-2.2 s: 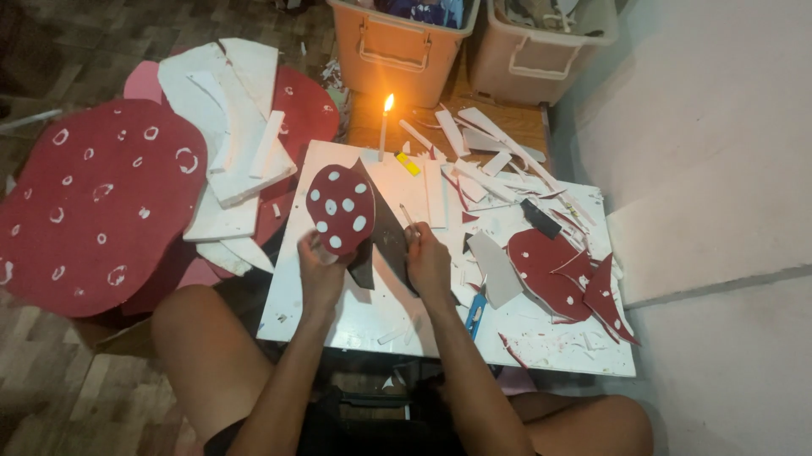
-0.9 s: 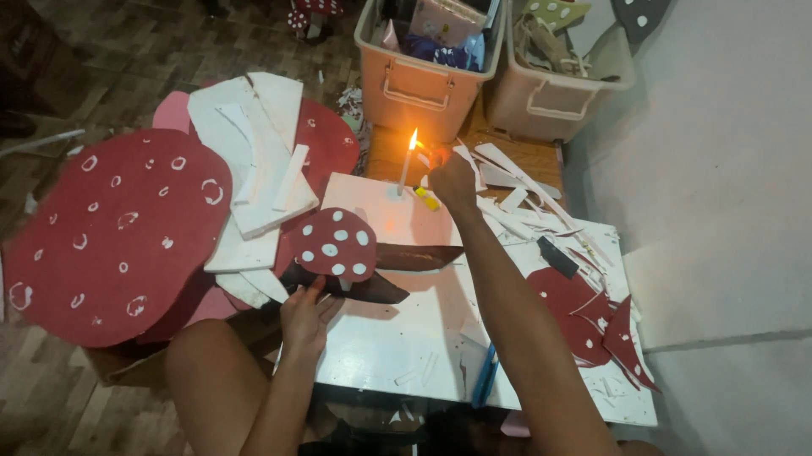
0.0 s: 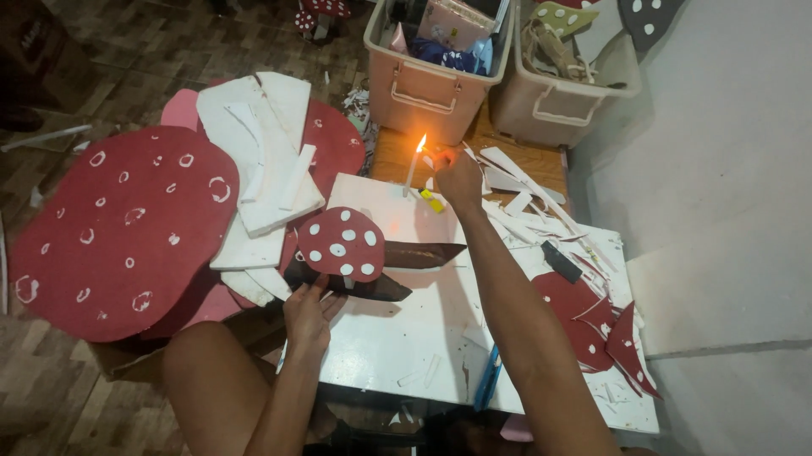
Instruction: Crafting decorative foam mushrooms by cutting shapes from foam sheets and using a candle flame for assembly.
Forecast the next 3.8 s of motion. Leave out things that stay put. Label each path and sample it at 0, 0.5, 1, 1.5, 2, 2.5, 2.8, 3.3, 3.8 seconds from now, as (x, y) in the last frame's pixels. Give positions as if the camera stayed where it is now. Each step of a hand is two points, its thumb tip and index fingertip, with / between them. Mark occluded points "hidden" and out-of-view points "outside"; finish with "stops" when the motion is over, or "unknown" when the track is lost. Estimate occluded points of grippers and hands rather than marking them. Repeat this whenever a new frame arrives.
small spotted foam mushroom on dark brown base: (345, 252) (342, 244) (369, 248) (379, 244) (388, 246) (390, 242) (394, 244) (392, 246) (369, 243)
thin glue stick: (430, 155) (417, 212) (399, 289) (398, 292) (403, 290) (406, 293) (402, 299) (402, 292) (486, 296)
left hand: (322, 275)/(322, 275) (318, 274)/(318, 273) (343, 275)/(339, 273) (354, 279)/(347, 279) (360, 277)/(350, 278) (363, 276)/(353, 278) (365, 276)/(352, 276) (361, 275)/(349, 275) (349, 270)/(342, 269)
right hand: (442, 162)/(438, 170) (454, 173)/(449, 173) (404, 290)/(405, 287) (398, 295)/(404, 293) (405, 283)/(417, 303) (406, 297)/(412, 297) (400, 303)/(405, 302) (406, 291)/(412, 306) (484, 314)/(482, 304)

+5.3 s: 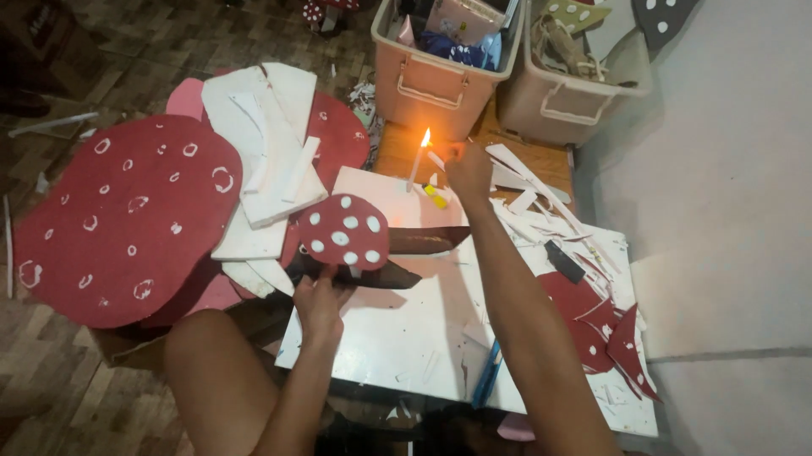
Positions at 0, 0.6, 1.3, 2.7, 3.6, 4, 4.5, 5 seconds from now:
small spotted foam mushroom on dark brown base: (348, 241) (385, 238) (394, 242) (415, 241) (317, 275) (348, 286) (357, 293) (362, 288)
thin glue stick: (438, 147) hidden hidden hidden (437, 313) (531, 271) (530, 334) (551, 355)
left hand: (327, 265)/(319, 263) (359, 256)/(354, 252) (369, 263)/(365, 259) (378, 258)/(362, 250) (294, 289)/(287, 277) (318, 298)/(305, 289) (360, 311)/(349, 303) (361, 308)/(355, 303)
right hand: (451, 157)/(449, 162) (418, 281)/(420, 279) (419, 284)/(419, 274) (399, 260)/(413, 255) (458, 321)/(458, 316) (537, 292)/(536, 284) (525, 352)/(527, 342) (536, 376)/(536, 367)

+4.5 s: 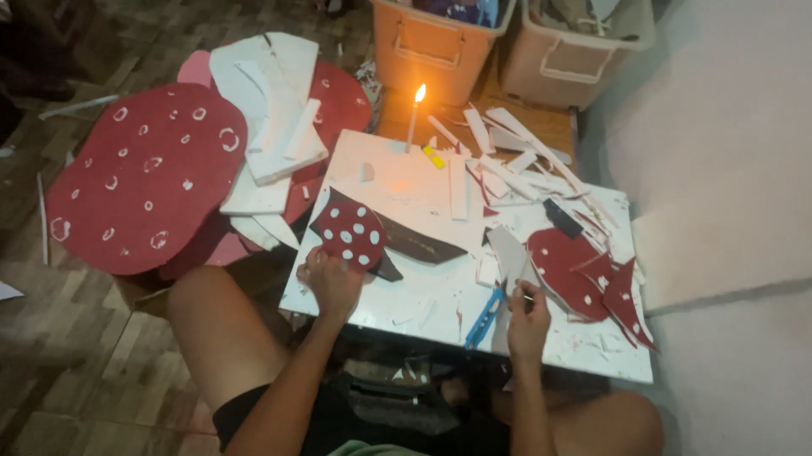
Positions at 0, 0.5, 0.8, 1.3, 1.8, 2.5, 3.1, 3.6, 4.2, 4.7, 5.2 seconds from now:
thin glue stick: (521, 272) (542, 292) (552, 301) hidden hidden hidden hidden hidden hidden hidden hidden
round red foam cap with four white dots: (565, 272) (565, 272) (565, 272) (565, 272) (565, 267) (554, 247) (385, 158) (343, 153) (339, 152) (340, 158) (336, 167)
left hand: (360, 256)/(349, 250) (361, 255)/(355, 250) (361, 254)/(353, 246) (362, 253)/(352, 252) (364, 268)/(355, 260) (323, 264)/(316, 260) (295, 157)/(304, 166) (295, 175)/(296, 169) (291, 168)/(295, 157) (282, 173)/(291, 170) (291, 186)/(299, 182)
right hand: (517, 289)/(519, 281) (527, 311)/(528, 306) (533, 315)/(537, 311) (573, 319)/(571, 318) (586, 296)/(576, 305) (562, 293)/(558, 312) (431, 184)/(433, 201) (400, 144)/(401, 162) (389, 154)/(401, 169) (399, 156)/(399, 171) (400, 150)/(401, 169)

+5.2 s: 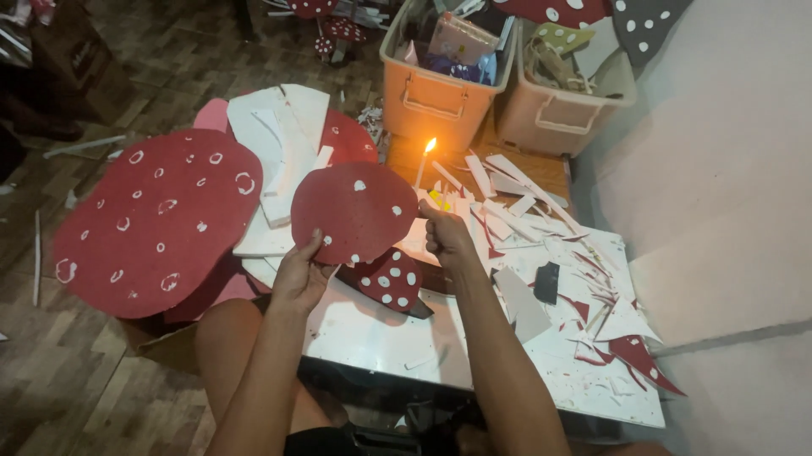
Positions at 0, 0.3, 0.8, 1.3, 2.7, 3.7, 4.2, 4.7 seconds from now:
round red foam cap with four white dots: (354, 213) (366, 201) (366, 194) (364, 196) (370, 205) stops
left hand: (316, 232)/(322, 228) (319, 220)/(329, 220) (400, 279)/(388, 272) (399, 278)/(387, 274) (320, 222)/(330, 222) (316, 230)/(323, 228) (336, 235)/(339, 233) (311, 227)/(313, 230)
right hand: (422, 199)/(422, 216) (432, 198)/(435, 211) (433, 199)/(435, 213) (432, 199)/(433, 213) (425, 210)/(429, 224) (429, 215)/(427, 223) (416, 219)/(418, 225) (430, 214)/(428, 221)

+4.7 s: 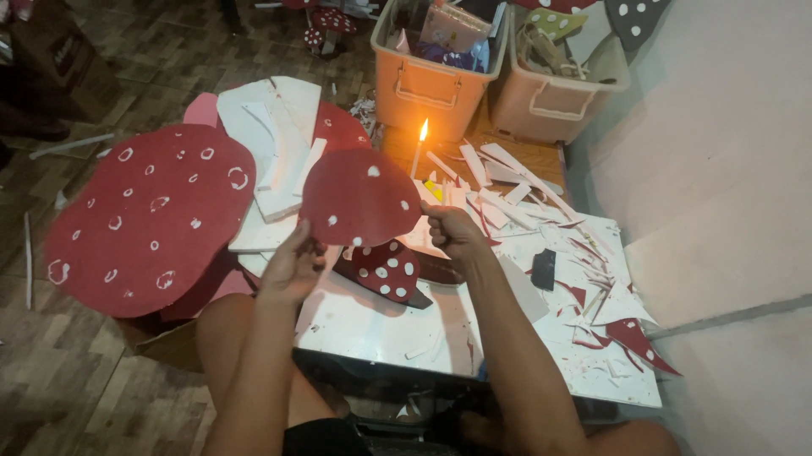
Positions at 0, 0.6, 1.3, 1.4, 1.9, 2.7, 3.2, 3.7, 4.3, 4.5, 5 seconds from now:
thin glue stick: hidden hidden (517, 297) (524, 289) (536, 268) hidden hidden hidden hidden hidden hidden
round red foam cap with four white dots: (360, 198) (361, 203) (344, 203) (346, 204) (354, 217) (383, 211) (371, 197) (364, 201) (362, 201) (360, 199) (369, 200)
left hand: (306, 221)/(308, 225) (303, 224)/(307, 225) (299, 239)/(304, 240) (300, 241)/(306, 241) (299, 254)/(302, 254) (331, 231)/(333, 234) (323, 218)/(326, 217) (308, 214)/(320, 207) (296, 222)/(305, 216) (311, 226)/(316, 223) (320, 215)/(325, 213)
right hand: (425, 205)/(423, 211) (429, 197)/(425, 206) (511, 304)/(497, 311) (516, 296)/(502, 303) (509, 272)/(509, 283) (443, 201)/(444, 214) (425, 194)/(441, 213) (414, 201)/(430, 216) (422, 186)/(439, 201) (410, 189)/(428, 204) (414, 196)/(427, 209)

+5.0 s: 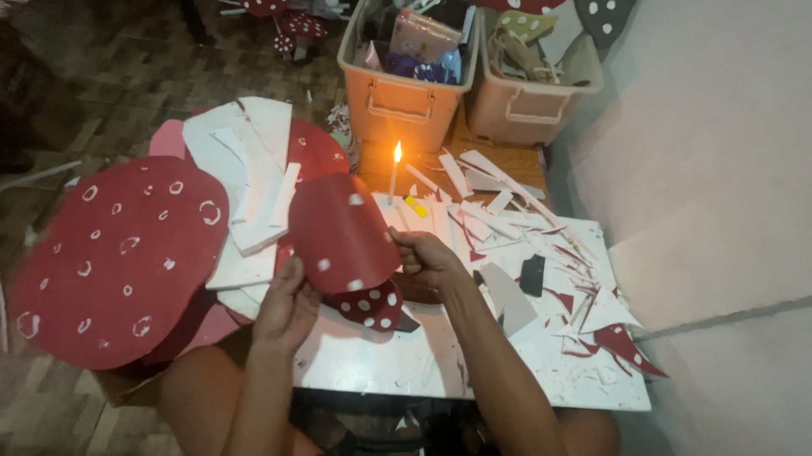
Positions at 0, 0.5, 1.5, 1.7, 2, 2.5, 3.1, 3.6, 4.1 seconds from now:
round red foam cap with four white dots: (343, 234) (338, 242) (334, 245) (336, 245) (337, 247) (312, 215) (293, 228) (304, 235) (349, 238)
left hand: (293, 255)/(297, 252) (274, 268)/(279, 261) (240, 270)/(242, 267) (249, 267)/(238, 267) (235, 270)/(242, 274) (279, 259)/(270, 252) (261, 274)/(255, 268) (264, 272)/(259, 267) (297, 276)/(290, 267)
right hand: (390, 226)/(404, 239) (403, 228)/(406, 239) (398, 227)/(404, 241) (401, 224)/(407, 238) (405, 230)/(416, 244) (447, 243)/(441, 263) (519, 278)/(522, 276) (540, 272)/(544, 279) (529, 273)/(517, 278)

